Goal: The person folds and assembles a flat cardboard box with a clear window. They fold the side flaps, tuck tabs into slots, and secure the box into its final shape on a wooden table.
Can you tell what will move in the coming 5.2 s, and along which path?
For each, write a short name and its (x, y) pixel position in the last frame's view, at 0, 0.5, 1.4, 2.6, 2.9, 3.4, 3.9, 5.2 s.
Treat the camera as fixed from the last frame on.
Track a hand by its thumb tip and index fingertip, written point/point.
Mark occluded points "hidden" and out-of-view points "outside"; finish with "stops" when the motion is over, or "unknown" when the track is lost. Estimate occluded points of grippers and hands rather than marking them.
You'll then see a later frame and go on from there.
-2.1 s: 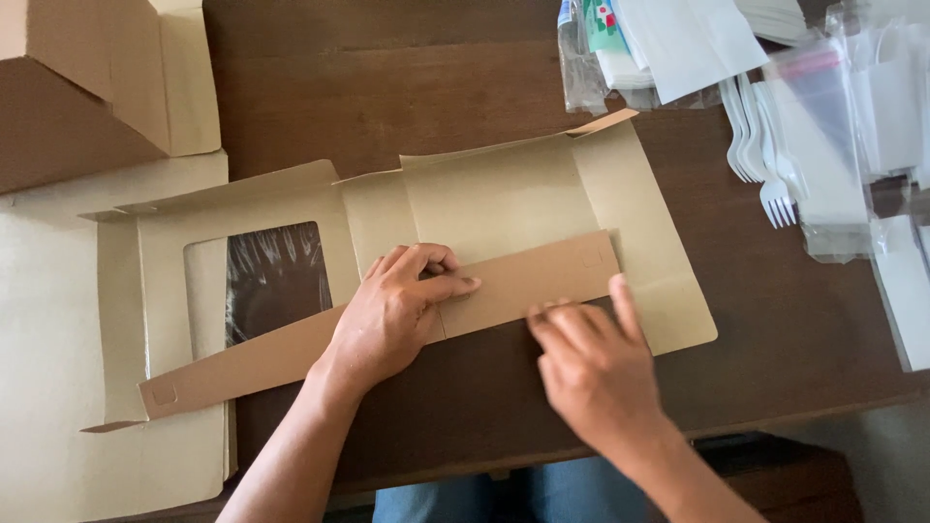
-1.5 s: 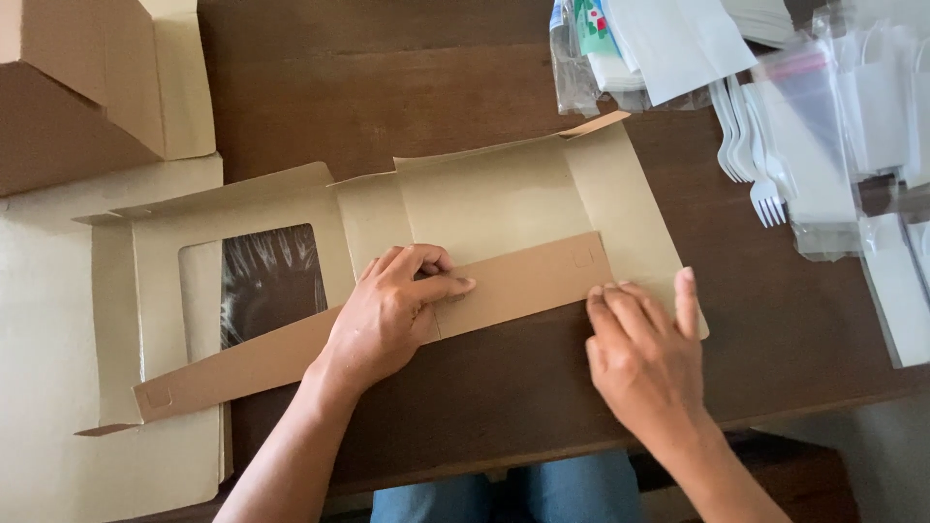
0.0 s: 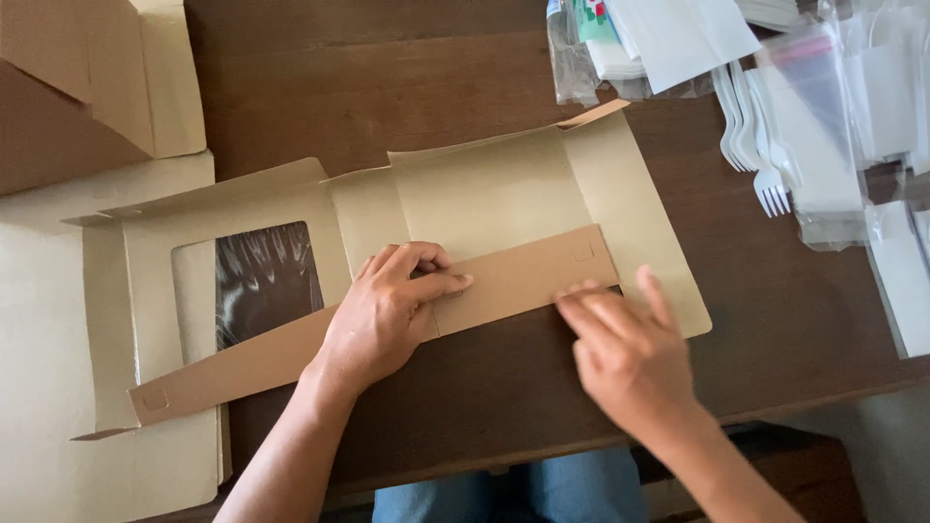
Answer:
flat kraft cardboard box with clear window: (407, 238) (406, 239) (406, 238) (398, 244) (386, 243) (387, 240) (375, 243) (374, 238)
left hand: (424, 294)/(465, 283) (417, 296)/(463, 285) (425, 288)/(464, 283) (545, 347)/(554, 301) (588, 402)/(582, 318) (631, 348)/(579, 335) (584, 300)/(562, 267) (568, 274)/(580, 262)
right hand: (585, 323)/(556, 302) (583, 318)/(568, 291) (515, 341)/(488, 319) (606, 344)/(608, 304) (639, 367)/(614, 312) (650, 366)/(631, 312) (633, 294)/(643, 238) (628, 323)/(614, 294)

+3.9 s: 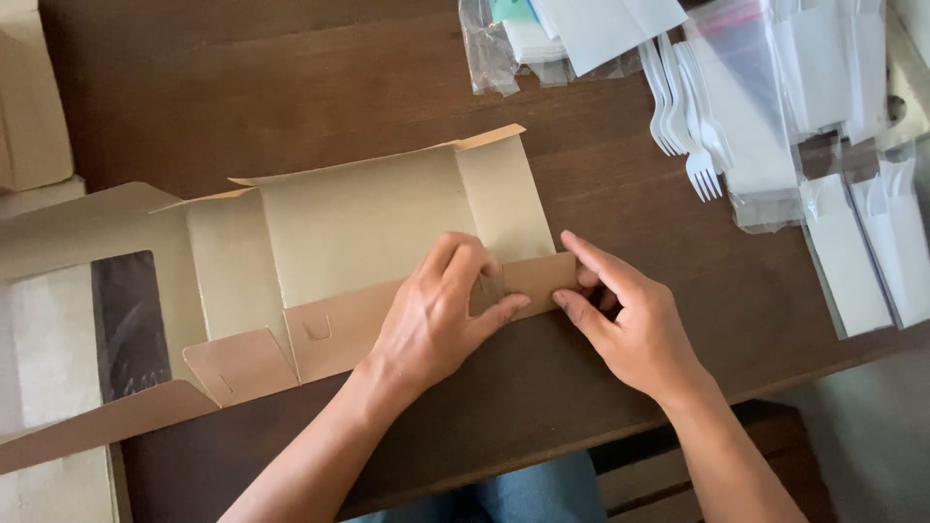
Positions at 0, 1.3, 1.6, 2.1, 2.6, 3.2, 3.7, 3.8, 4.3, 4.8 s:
left hand: (515, 309)/(488, 275) (497, 281)/(507, 269) stops
right hand: (565, 298)/(570, 238) (559, 330)/(542, 301) (527, 355)/(506, 315) (545, 351)/(521, 318) (568, 358)/(557, 313) (549, 361)/(509, 325) (600, 352)/(563, 309) (569, 362)/(559, 310) (532, 363)/(498, 326) (596, 349)/(560, 312)

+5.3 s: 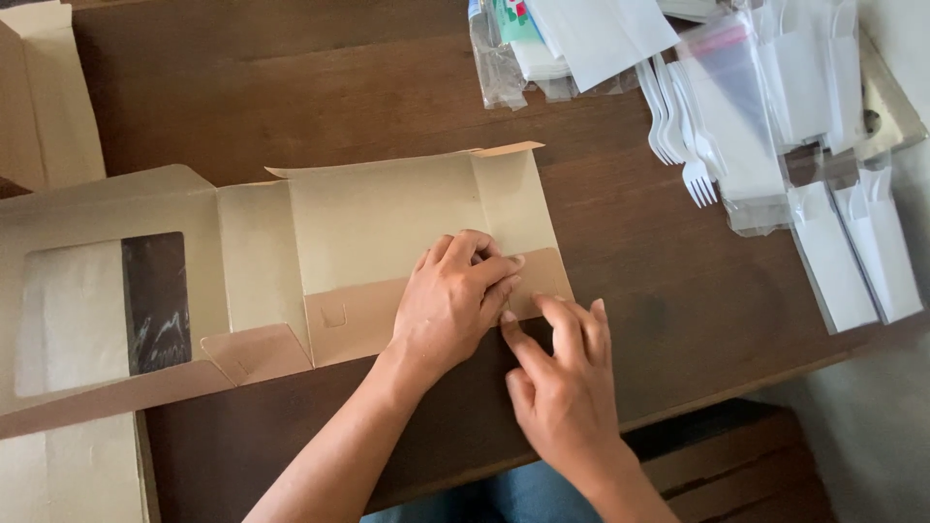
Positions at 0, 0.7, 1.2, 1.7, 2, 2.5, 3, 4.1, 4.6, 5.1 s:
flat kraft cardboard box with clear window: (301, 261) (299, 262) (299, 261) (300, 262) (300, 260) (301, 261) (305, 272) (412, 209) stops
left hand: (511, 279)/(517, 268) (512, 279)/(516, 271) (511, 279)/(518, 266) (513, 280)/(517, 268) (512, 278)/(517, 266) (511, 280)/(517, 267) (532, 317)/(508, 277) (364, 473)/(378, 442) (429, 487)/(398, 442) (423, 492)/(394, 437)
right hand: (532, 360)/(506, 324) (593, 346)/(571, 309) (533, 357)/(507, 323) (602, 346)/(568, 309) (542, 354)/(526, 318) (558, 343)/(545, 313) (604, 329)/(600, 291) (611, 319)/(612, 250) (583, 315)/(559, 270) (647, 305)/(601, 271)

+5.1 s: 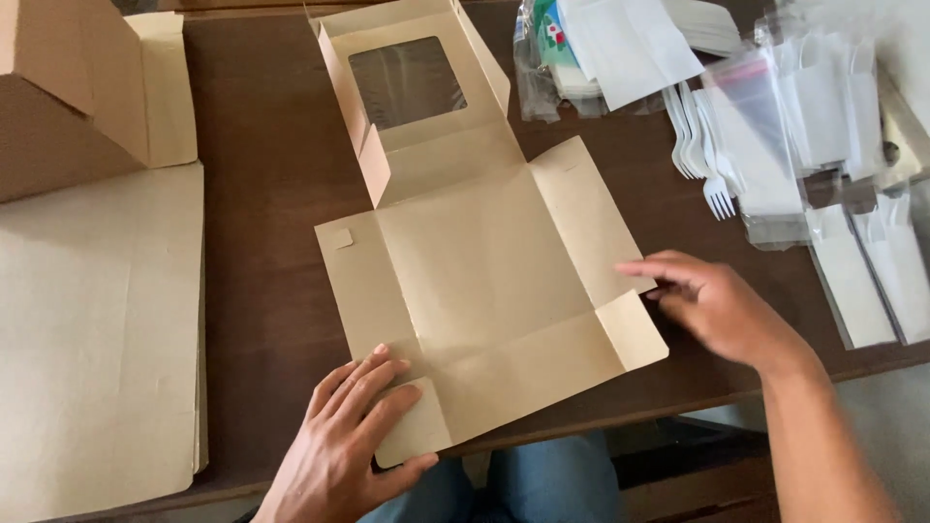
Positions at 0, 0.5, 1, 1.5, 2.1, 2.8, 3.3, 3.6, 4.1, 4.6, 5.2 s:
flat kraft cardboard box with clear window: (453, 193) (461, 189) (464, 186) (466, 179) (472, 170) (460, 163) stops
left hand: (438, 454)/(417, 398) (435, 442)/(398, 383) (404, 381)/(389, 344) (426, 322)/(369, 290) (404, 311)/(421, 307) (434, 322)/(436, 343) (461, 301)/(472, 317) (457, 303)/(475, 318) (457, 303)/(477, 319) (466, 305)/(478, 321) (482, 306)/(479, 322)
right hand: (660, 302)/(618, 268) (630, 376)/(603, 294) (619, 342)/(602, 310) (607, 317)/(641, 269) (546, 377)/(556, 338) (474, 301)/(533, 325) (487, 290)/(508, 300) (485, 281)/(513, 305) (488, 281)/(512, 307) (489, 280)/(519, 307) (479, 287)/(512, 318)

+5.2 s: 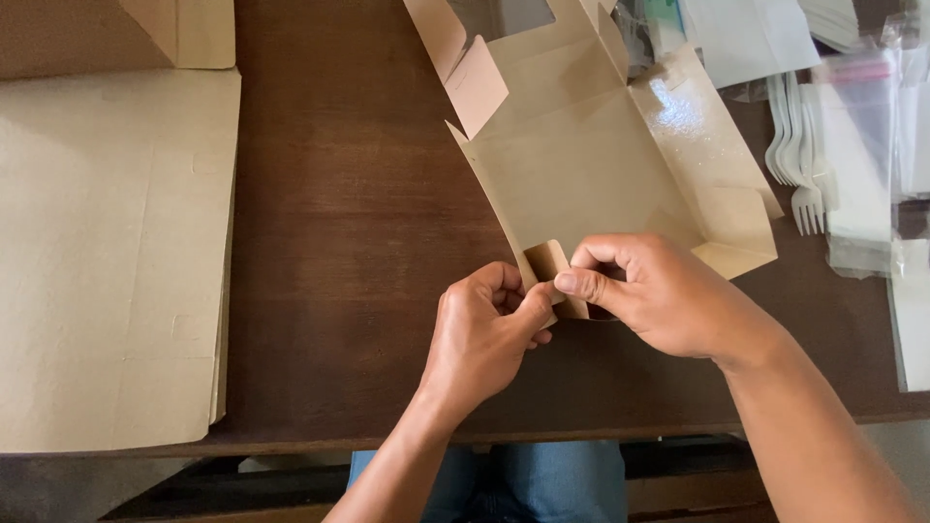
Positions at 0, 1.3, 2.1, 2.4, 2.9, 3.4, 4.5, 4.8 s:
flat kraft cardboard box with clear window: (549, 119) (556, 118) (550, 151) (548, 154) (542, 157) stops
left hand: (552, 291)/(540, 307) (565, 287)/(550, 306) (494, 349)/(486, 312) (488, 359)/(480, 321) (491, 362)/(469, 275) (497, 375)/(481, 306) (476, 363)/(467, 329) (475, 356)/(477, 328)
right hand: (551, 270)/(581, 309) (577, 273)/(573, 292) (486, 330)/(509, 341) (499, 329)/(512, 346) (483, 333)/(497, 348) (469, 344)/(516, 351) (485, 346)/(499, 359) (480, 341)/(490, 362)

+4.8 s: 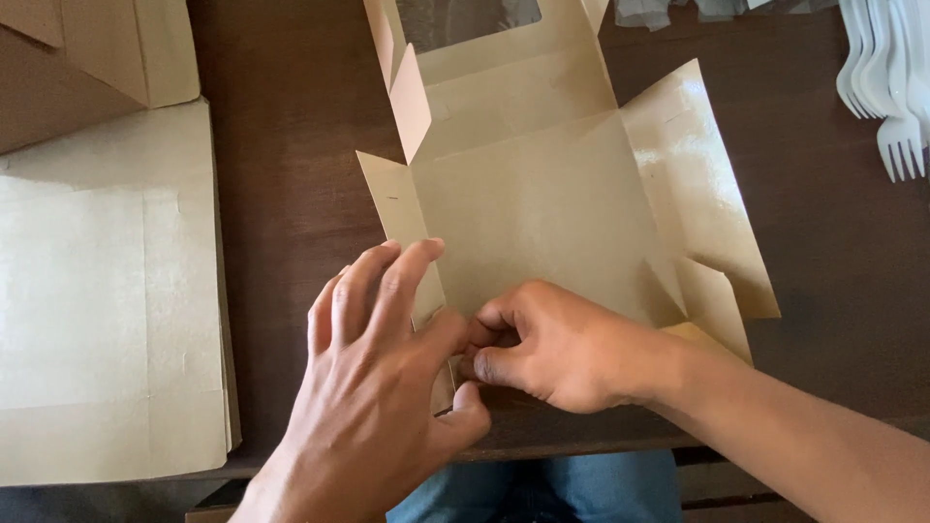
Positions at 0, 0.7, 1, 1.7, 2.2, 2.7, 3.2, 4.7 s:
flat kraft cardboard box with clear window: (516, 145) (516, 150) (517, 149) (514, 149) (509, 151) (496, 148) (503, 154) (497, 144)
left hand: (460, 386)/(460, 353) (452, 392)/(444, 364) (419, 427)/(476, 375) (431, 357)/(436, 392) (399, 355)/(409, 384) (347, 338)/(366, 358) (607, 387)/(574, 372) (603, 317)/(579, 358)
right hand: (472, 361)/(484, 384) (485, 361)/(487, 377) (490, 359)/(507, 379) (535, 327)/(521, 328) (792, 272)/(770, 228) (693, 295)/(686, 275) (659, 328)/(650, 290) (618, 324)/(604, 304)

